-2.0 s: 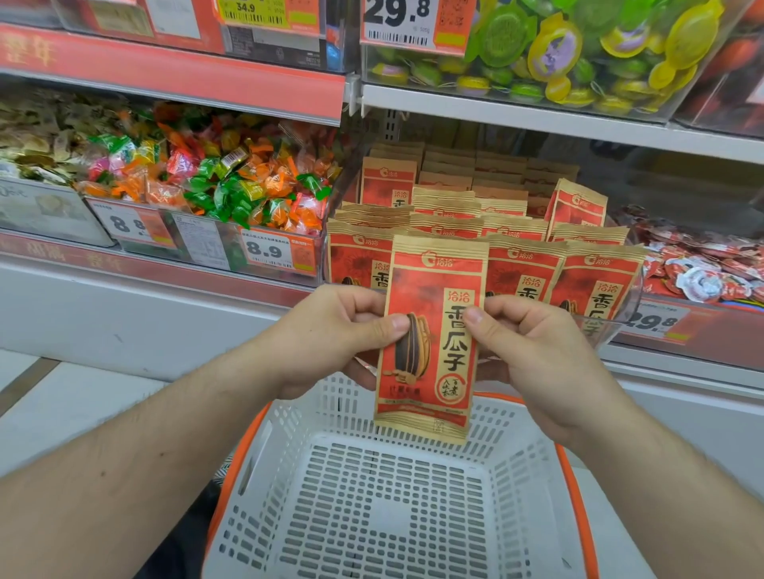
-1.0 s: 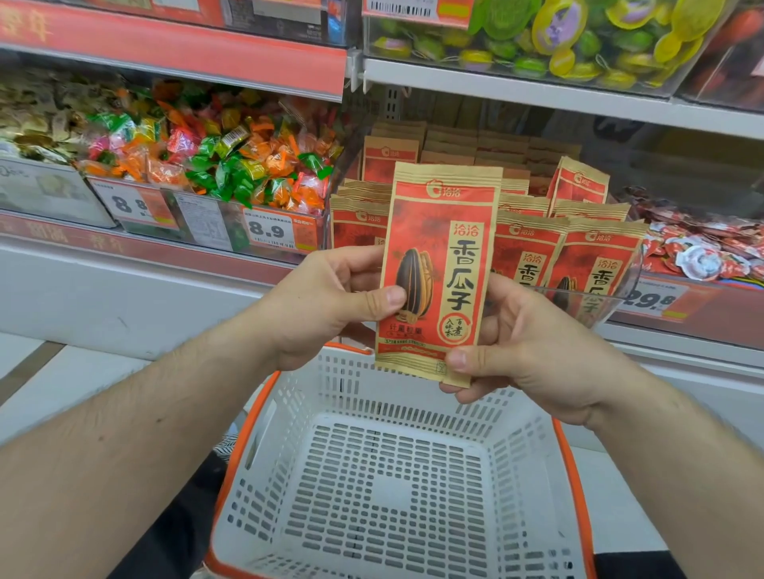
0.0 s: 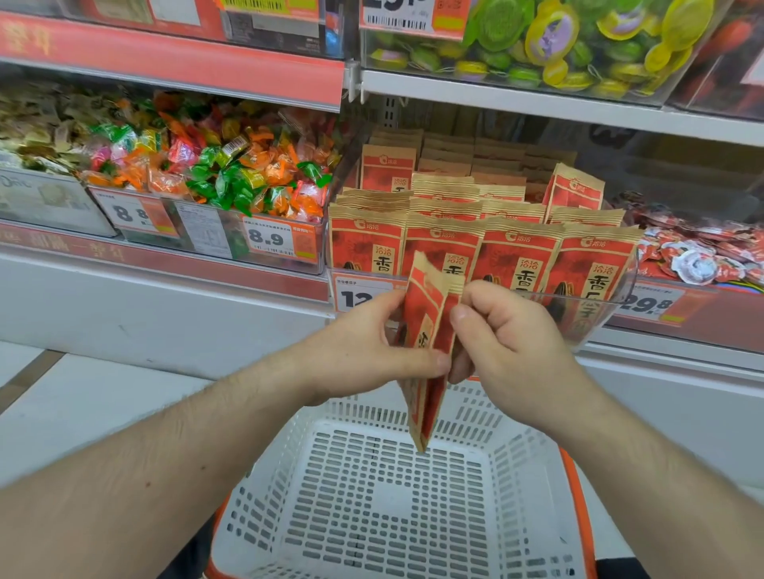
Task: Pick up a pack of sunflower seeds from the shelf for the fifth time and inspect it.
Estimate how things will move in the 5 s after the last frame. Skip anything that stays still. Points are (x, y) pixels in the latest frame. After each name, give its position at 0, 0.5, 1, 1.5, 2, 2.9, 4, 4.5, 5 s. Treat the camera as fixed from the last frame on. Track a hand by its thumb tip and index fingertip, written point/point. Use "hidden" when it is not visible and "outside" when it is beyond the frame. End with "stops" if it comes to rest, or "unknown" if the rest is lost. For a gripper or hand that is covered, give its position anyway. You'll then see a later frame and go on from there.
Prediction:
red and tan sunflower seed pack: (427, 346) (426, 381) (409, 343) (413, 351) (415, 352) (413, 368) (421, 365) (419, 360) (424, 328)
left hand: (450, 366)/(446, 313) (432, 336)/(450, 336) (406, 301)/(424, 301) (409, 308)/(425, 310) (420, 315)/(423, 314) (420, 337)/(427, 314) (405, 292)/(441, 298) (399, 285)/(432, 291) (410, 310)/(433, 292)
right hand: (451, 305)/(451, 337) (442, 315)/(441, 343) (415, 387)/(449, 402) (431, 388)/(452, 415) (431, 389)/(447, 417) (409, 340)/(451, 361) (466, 288)/(464, 316) (454, 298)/(449, 328) (452, 302)/(444, 325)

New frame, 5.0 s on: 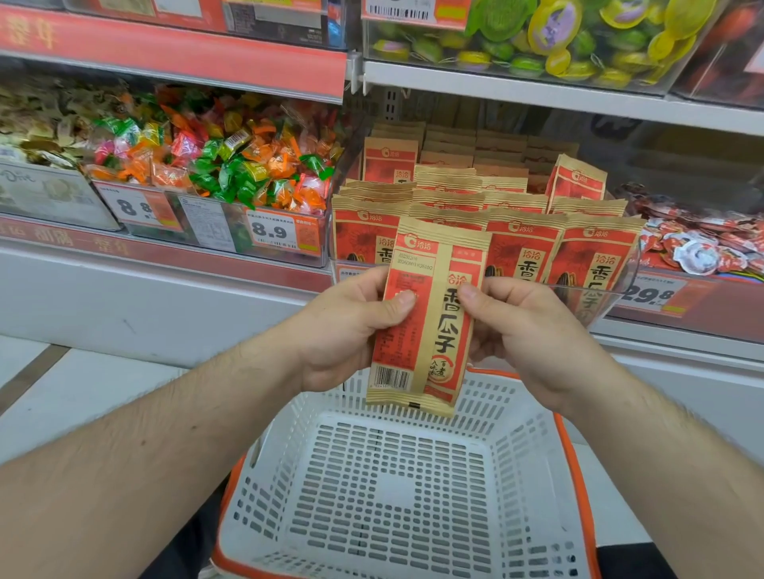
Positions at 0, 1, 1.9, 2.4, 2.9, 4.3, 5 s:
red and tan sunflower seed pack: (427, 318) (410, 315) (419, 360) (432, 377) (423, 360) (412, 344) (400, 325)
left hand: (414, 299)/(437, 282) (399, 283)/(424, 284) (446, 355)/(442, 313) (431, 336)/(452, 337) (429, 326)/(437, 315) (403, 299)/(411, 304) (415, 294)/(403, 299)
right hand: (456, 292)/(447, 315) (441, 406)/(423, 339) (434, 317)/(446, 346) (436, 311)/(449, 340) (433, 314)/(445, 351) (439, 407)/(452, 427) (395, 371)/(450, 389)

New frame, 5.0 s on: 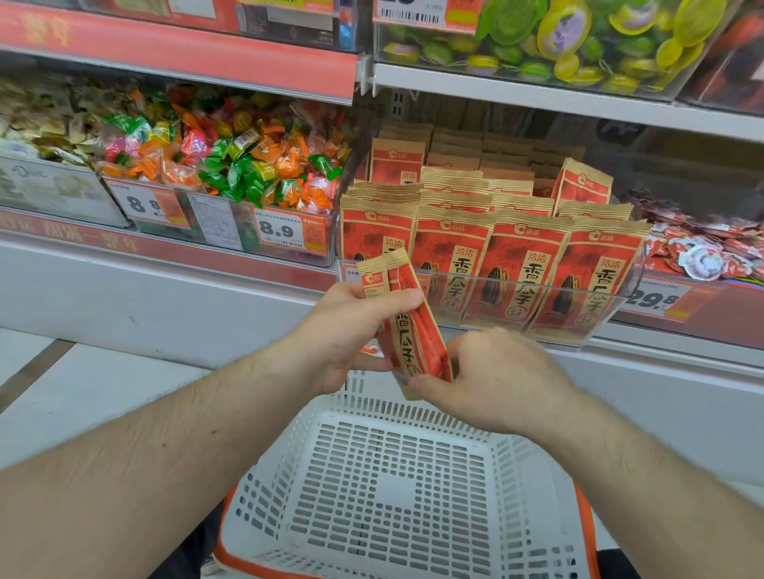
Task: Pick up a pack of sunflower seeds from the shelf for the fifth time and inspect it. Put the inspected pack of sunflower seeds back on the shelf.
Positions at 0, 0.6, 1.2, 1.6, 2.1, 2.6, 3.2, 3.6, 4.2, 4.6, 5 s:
red and tan sunflower seed pack: (406, 325) (431, 328) (424, 326) (433, 320) (433, 327) (438, 336) (437, 305) (450, 269) (466, 72) (406, 138) (394, 175)
left hand: (421, 294)/(409, 299) (457, 346)/(421, 275) (424, 339)/(437, 307) (404, 335)/(447, 300) (416, 320)/(432, 281) (429, 301)/(445, 308) (429, 295)/(440, 248) (376, 137)/(378, 140) (384, 194)/(388, 189) (381, 185)/(386, 190) (382, 185)/(386, 192)
right hand: (401, 370)/(454, 389) (449, 314)/(456, 358) (443, 301)/(445, 286) (436, 331)/(435, 304) (445, 311)/(440, 306) (446, 305)/(432, 325) (446, 305)/(445, 300) (458, 283)/(460, 277) (468, 100)/(463, 105) (413, 139)/(411, 142) (398, 160)/(396, 152)

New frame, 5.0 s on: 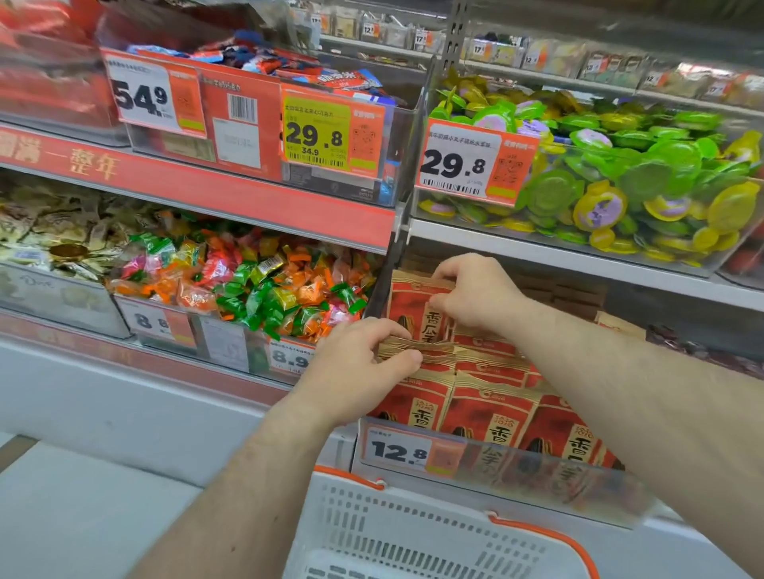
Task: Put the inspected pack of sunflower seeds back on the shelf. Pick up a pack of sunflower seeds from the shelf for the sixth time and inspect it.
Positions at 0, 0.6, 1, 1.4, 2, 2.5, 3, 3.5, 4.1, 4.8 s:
red and tan sunflower seed pack: hidden hidden hidden (425, 340) (435, 312) (453, 313) (424, 530) (478, 568) (489, 565) (485, 501)
left hand: (419, 347)/(417, 341) (422, 355)/(415, 337) (420, 352)/(412, 333) (421, 349)/(414, 331) (413, 343)/(410, 331) (352, 314)/(325, 288) (466, 481)/(476, 477) (452, 523)/(477, 542) (472, 515)/(480, 498) (459, 498)/(454, 492)
right hand: (427, 298)/(425, 290) (417, 315)/(433, 297) (411, 318)/(414, 323) (402, 321)/(412, 302) (449, 297)/(443, 309) (491, 309)/(477, 317) (438, 490)/(461, 515) (511, 528)/(525, 540) (519, 562)/(484, 527) outside/(489, 540)

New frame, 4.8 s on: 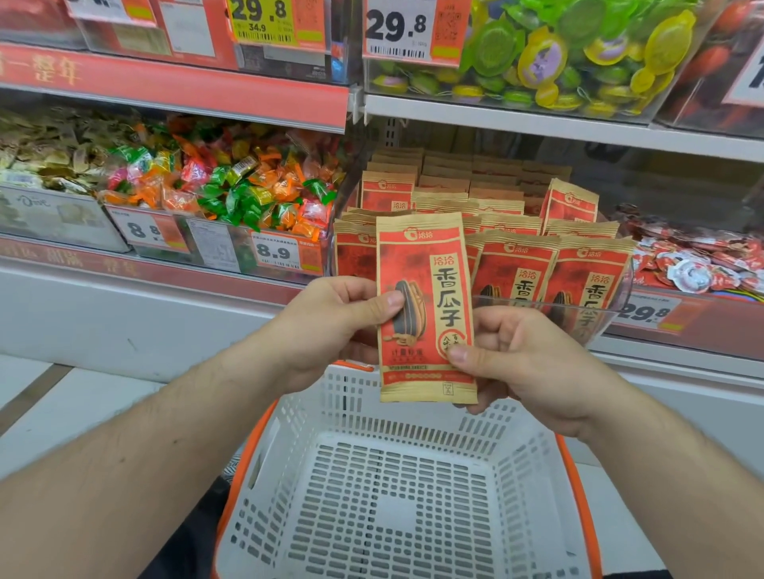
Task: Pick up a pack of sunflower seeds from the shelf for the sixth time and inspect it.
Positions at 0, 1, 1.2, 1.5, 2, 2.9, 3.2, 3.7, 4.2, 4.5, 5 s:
red and tan sunflower seed pack: (425, 308) (405, 330) (405, 347) (422, 372) (422, 387) (398, 365) (385, 343) (399, 334) (387, 324) (389, 342) (414, 338)
left hand: (401, 302)/(405, 314) (434, 331)/(416, 305) (432, 350)/(417, 310) (433, 388)/(437, 321) (431, 361)/(443, 363) (408, 344)/(412, 326) (388, 318)/(384, 306) (398, 384)/(423, 311) (427, 332)/(395, 288) (382, 362)/(419, 336) (401, 312)/(402, 315)
right hand: (449, 356)/(432, 342) (401, 392)/(421, 364) (411, 370)/(426, 363) (440, 309)/(445, 344) (433, 322)/(433, 355) (409, 355)/(431, 381) (402, 396)/(425, 431) (407, 393)/(420, 426) (401, 385)/(431, 414) (407, 350)/(422, 354) (436, 326)/(443, 324)

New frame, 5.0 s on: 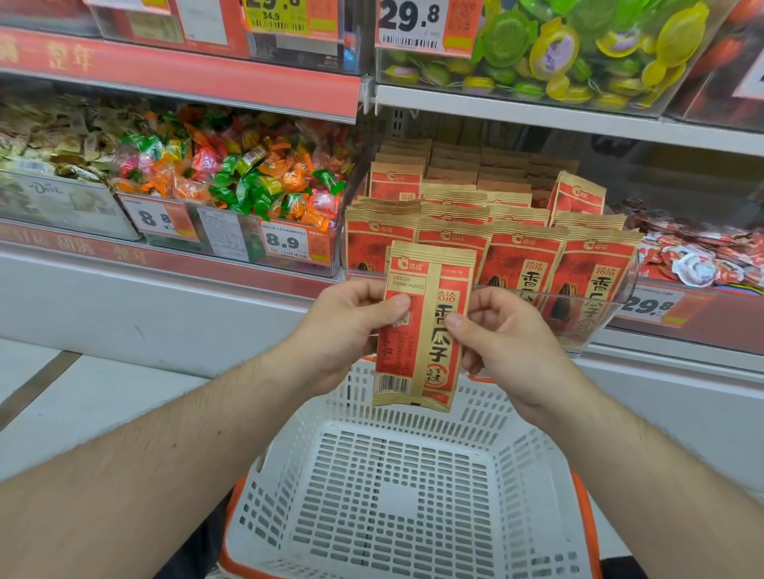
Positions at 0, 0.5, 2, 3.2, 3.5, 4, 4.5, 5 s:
red and tan sunflower seed pack: (423, 326) (427, 340) (421, 316) (419, 380) (421, 387) (419, 376) (406, 340) (409, 357)
left hand: (410, 300)/(411, 304) (412, 316)/(398, 322) (407, 300)/(417, 289) (437, 363)/(445, 342) (430, 339)/(443, 365) (431, 334)/(434, 347) (400, 298)/(401, 314) (404, 330)/(415, 321)
right hand: (444, 315)/(451, 313) (455, 305)/(452, 313) (438, 356)/(430, 337) (440, 323)/(445, 351) (436, 321)/(434, 350) (436, 330)/(438, 359) (427, 403)/(444, 424) (427, 413)/(443, 409)

